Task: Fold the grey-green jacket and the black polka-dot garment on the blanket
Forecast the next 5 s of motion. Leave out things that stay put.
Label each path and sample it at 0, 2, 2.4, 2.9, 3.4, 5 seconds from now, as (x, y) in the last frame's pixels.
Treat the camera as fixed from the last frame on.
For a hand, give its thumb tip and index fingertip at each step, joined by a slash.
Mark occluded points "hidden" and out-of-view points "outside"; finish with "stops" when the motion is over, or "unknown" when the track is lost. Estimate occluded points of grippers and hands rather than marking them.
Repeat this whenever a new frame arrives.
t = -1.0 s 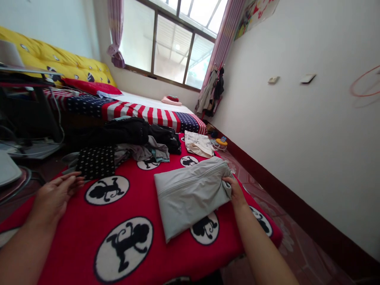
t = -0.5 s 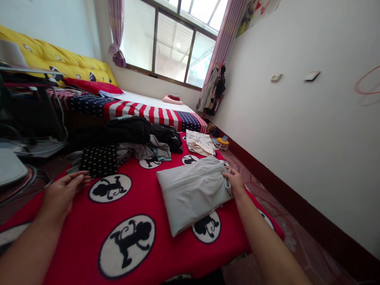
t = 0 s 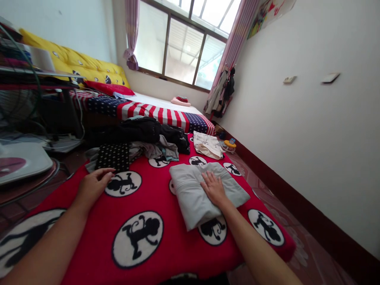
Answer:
grey-green jacket: (205, 192) hidden (188, 192) (184, 192) (189, 195) (211, 201)
left hand: (112, 174)/(114, 171) (114, 174)/(118, 172) (139, 172)/(142, 167) (153, 172)/(160, 171) (154, 167)/(156, 168) (143, 169)/(146, 168)

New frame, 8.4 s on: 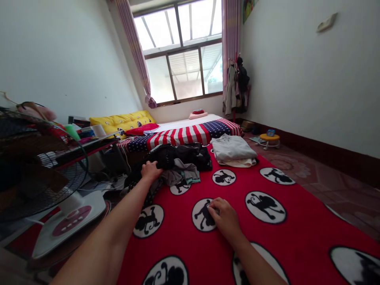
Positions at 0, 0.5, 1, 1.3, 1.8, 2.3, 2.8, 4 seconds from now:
black polka-dot garment: (159, 161) (163, 139) (191, 215) (189, 217) (202, 224) (200, 225) stops
left hand: (163, 169)/(158, 165) (144, 111)/(145, 110) (166, 201)/(166, 195) (168, 205)/(160, 195) (183, 200)/(189, 201) (169, 207)/(172, 202) (173, 210)/(178, 205) (173, 211)/(179, 205)
right hand: (210, 207)/(209, 211) (213, 202)/(212, 204) (238, 193)/(230, 191) (218, 199)/(225, 187) (222, 196)/(229, 187) stops

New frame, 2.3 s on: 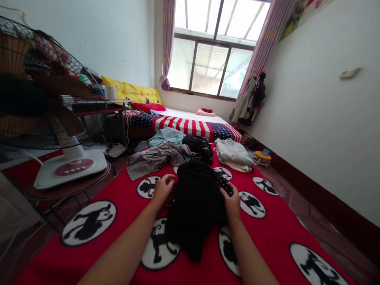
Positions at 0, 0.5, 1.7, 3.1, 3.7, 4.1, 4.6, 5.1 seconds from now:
left hand: (174, 181)/(176, 178) (177, 184)/(181, 182) (176, 185)/(181, 182) (176, 184)/(181, 183) (176, 184)/(181, 183) (176, 184)/(181, 183) (176, 184)/(181, 183) (184, 180)/(183, 167)

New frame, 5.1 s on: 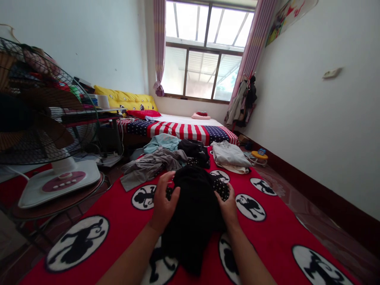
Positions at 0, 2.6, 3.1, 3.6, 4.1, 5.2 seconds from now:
black polka-dot garment: (195, 211) (194, 206) (199, 221) (204, 214) (185, 211) (202, 223)
left hand: (179, 187)/(178, 174) (168, 189)/(169, 179) (190, 216)/(193, 210) (176, 185)/(177, 187) (157, 181)/(158, 176) (192, 209)/(189, 216)
right hand: (216, 190)/(228, 182) (243, 190)/(236, 185) (229, 188)/(230, 183) (249, 171)/(256, 168) (208, 189)/(210, 182) (219, 191)/(215, 181)

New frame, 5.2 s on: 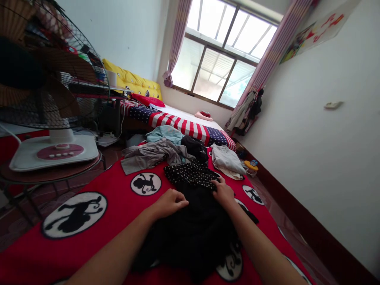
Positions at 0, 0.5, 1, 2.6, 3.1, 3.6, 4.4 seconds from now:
black polka-dot garment: (195, 218) (191, 224) (193, 218) (196, 227) (218, 220) (226, 202) (187, 206)
left hand: (189, 203)/(185, 209) (189, 199)/(192, 193) (179, 189)/(177, 188) (187, 196)/(194, 202) (207, 231)/(220, 228) (175, 224)/(193, 219) (176, 210)/(184, 201)
right hand: (215, 191)/(212, 181) (162, 161)/(160, 145) (223, 187)/(225, 188) (225, 210)/(224, 195) (234, 177)/(229, 181) (279, 158)/(278, 152) (220, 203)/(222, 187)

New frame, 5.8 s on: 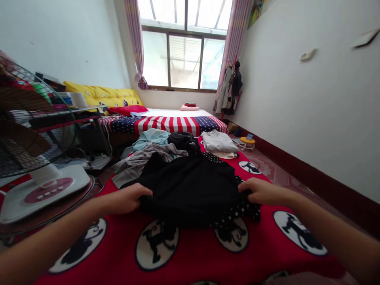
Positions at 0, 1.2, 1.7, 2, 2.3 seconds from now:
black polka-dot garment: (193, 190) (206, 176) stops
left hand: (136, 200)/(148, 204) (174, 196)/(177, 183) (161, 188)/(157, 175) stops
right hand: (254, 197)/(244, 200) (278, 172)/(276, 162) (210, 195)/(209, 188) (225, 188)/(225, 181) (226, 189)/(226, 181)

